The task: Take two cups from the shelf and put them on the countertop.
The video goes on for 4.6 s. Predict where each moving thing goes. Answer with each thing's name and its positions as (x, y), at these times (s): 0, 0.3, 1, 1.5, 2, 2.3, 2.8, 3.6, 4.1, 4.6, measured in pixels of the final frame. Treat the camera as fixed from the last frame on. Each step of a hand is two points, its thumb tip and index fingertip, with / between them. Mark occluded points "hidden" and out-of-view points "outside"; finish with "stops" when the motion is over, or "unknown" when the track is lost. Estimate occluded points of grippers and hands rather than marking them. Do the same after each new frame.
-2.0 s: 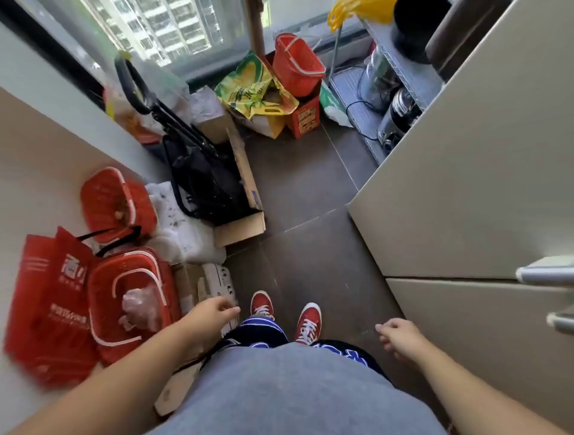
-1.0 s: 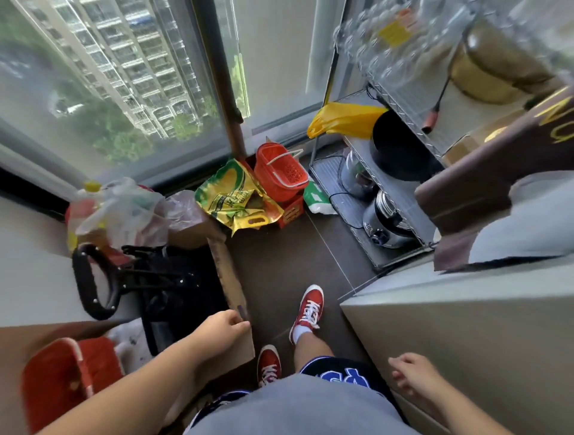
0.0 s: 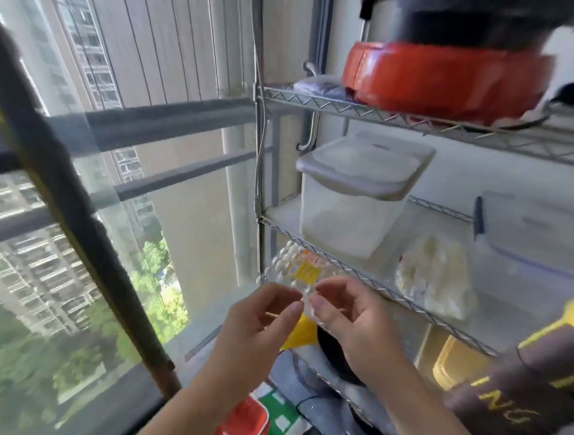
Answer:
white Hello Kitty cup: hidden hidden outside outside outside outside (427, 47) outside hidden hidden
left hand: (299, 307)/(304, 305) (312, 175)/(316, 176) outside outside outside outside (449, 37)/(460, 35) unknown
right hand: (311, 300)/(313, 291) (324, 176)/(328, 163) outside outside outside outside outside unknown

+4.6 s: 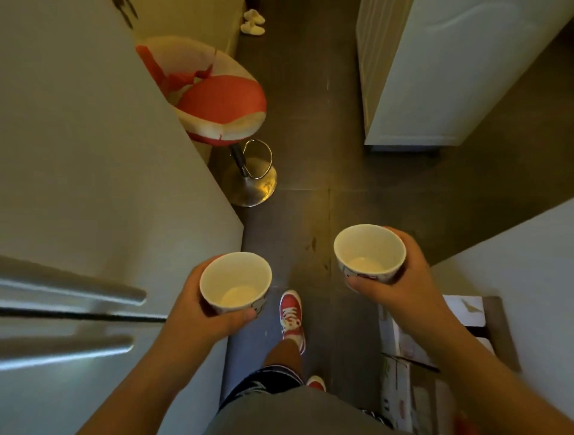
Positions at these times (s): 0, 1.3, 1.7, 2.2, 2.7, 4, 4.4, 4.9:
white Hello Kitty cup: (237, 285) outside outside outside outside outside outside outside
white Hello Kitty cup: (370, 254) (548, 25) outside outside outside outside outside outside
left hand: (252, 314)/(231, 258) outside outside outside outside outside outside outside
right hand: (351, 280)/(376, 230) (530, 22)/(561, 23) outside outside outside outside outside outside

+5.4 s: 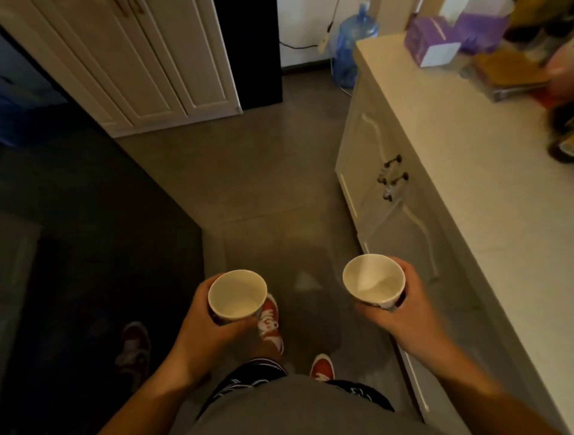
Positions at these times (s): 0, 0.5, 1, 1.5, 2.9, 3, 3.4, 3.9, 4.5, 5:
white Hello Kitty cup: (238, 296) (261, 154) (374, 96) (456, 72) (499, 93) (495, 100) stops
white Hello Kitty cup: (374, 282) (374, 179) (442, 159) (505, 111) (529, 120) (527, 122) (520, 124) (523, 126) (523, 130) (521, 132)
left hand: (259, 325)/(231, 276) (268, 176)/(261, 138) (371, 115)/(378, 86) (459, 86)/(465, 64) (489, 111)/(515, 76) (481, 113)/(499, 86) (453, 112)/(460, 94) (446, 111)/(454, 95) (445, 112)/(451, 98) (432, 103)/(435, 109)
right hand: (354, 312)/(378, 260) (347, 197)/(380, 163) (413, 164)/(456, 145) (483, 107)/(519, 106) (505, 112)/(552, 121) (502, 113)/(553, 124) (491, 119)/(546, 122) (495, 119)/(548, 127) (495, 123)/(553, 130) (473, 135)/(496, 144)

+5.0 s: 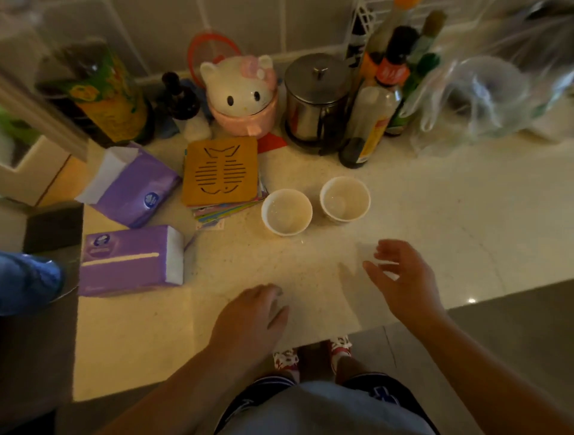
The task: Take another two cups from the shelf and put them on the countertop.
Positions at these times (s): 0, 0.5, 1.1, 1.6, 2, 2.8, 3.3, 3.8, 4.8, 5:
left hand: (289, 304)/(283, 287) (368, 393)/(357, 392) outside (550, 374)/(545, 375) outside outside outside outside outside outside
right hand: (363, 266)/(377, 241) outside outside outside outside outside outside outside outside outside

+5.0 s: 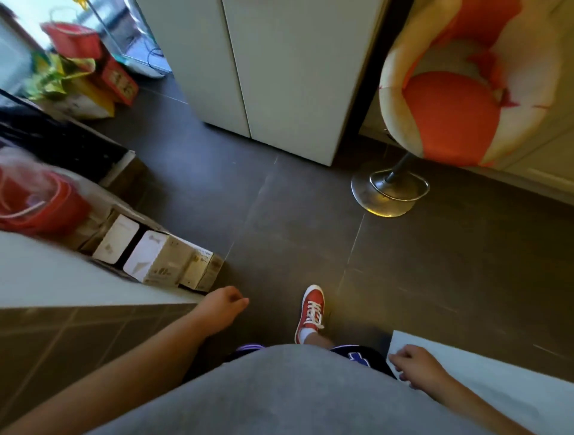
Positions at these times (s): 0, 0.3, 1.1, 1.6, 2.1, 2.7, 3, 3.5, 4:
left hand: (249, 299)/(246, 299) (217, 283)/(215, 285) (170, 137)/(170, 146) (124, 116)/(125, 120) (69, 89)/(70, 93) outside outside outside outside
right hand: (390, 357)/(398, 369) (346, 248)/(353, 251) (289, 130)/(296, 131) (212, 66)/(216, 63) (125, 13)/(129, 14) outside outside outside outside

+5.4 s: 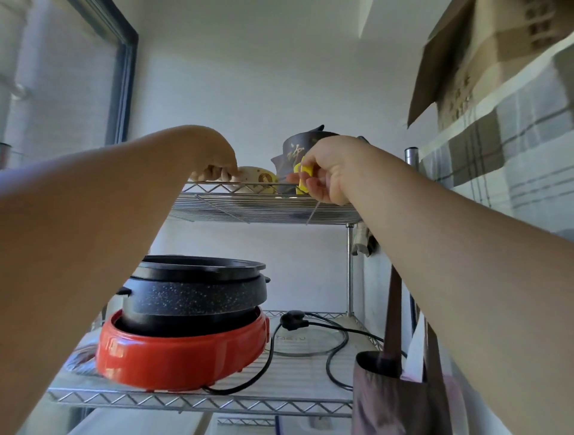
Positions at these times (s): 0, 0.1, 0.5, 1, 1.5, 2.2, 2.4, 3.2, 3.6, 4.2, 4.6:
white mug with round pink emblem: (254, 181) (253, 181) (253, 176) (256, 142) (258, 315) outside hidden hidden hidden hidden hidden
yellow mug with cartoon inside: (305, 178) (304, 177) (311, 174) (328, 139) (383, 284) hidden hidden hidden hidden hidden hidden
left hand: (232, 177)/(225, 181) (235, 177)/(232, 183) (239, 159)/(234, 166) (227, 127)/(227, 135) (216, 266)/(212, 293) outside unknown
right hand: (306, 172)/(296, 170) (304, 175)/(297, 176) (317, 153)/(310, 165) (352, 129)/(348, 142) (460, 273)/(453, 374) unknown

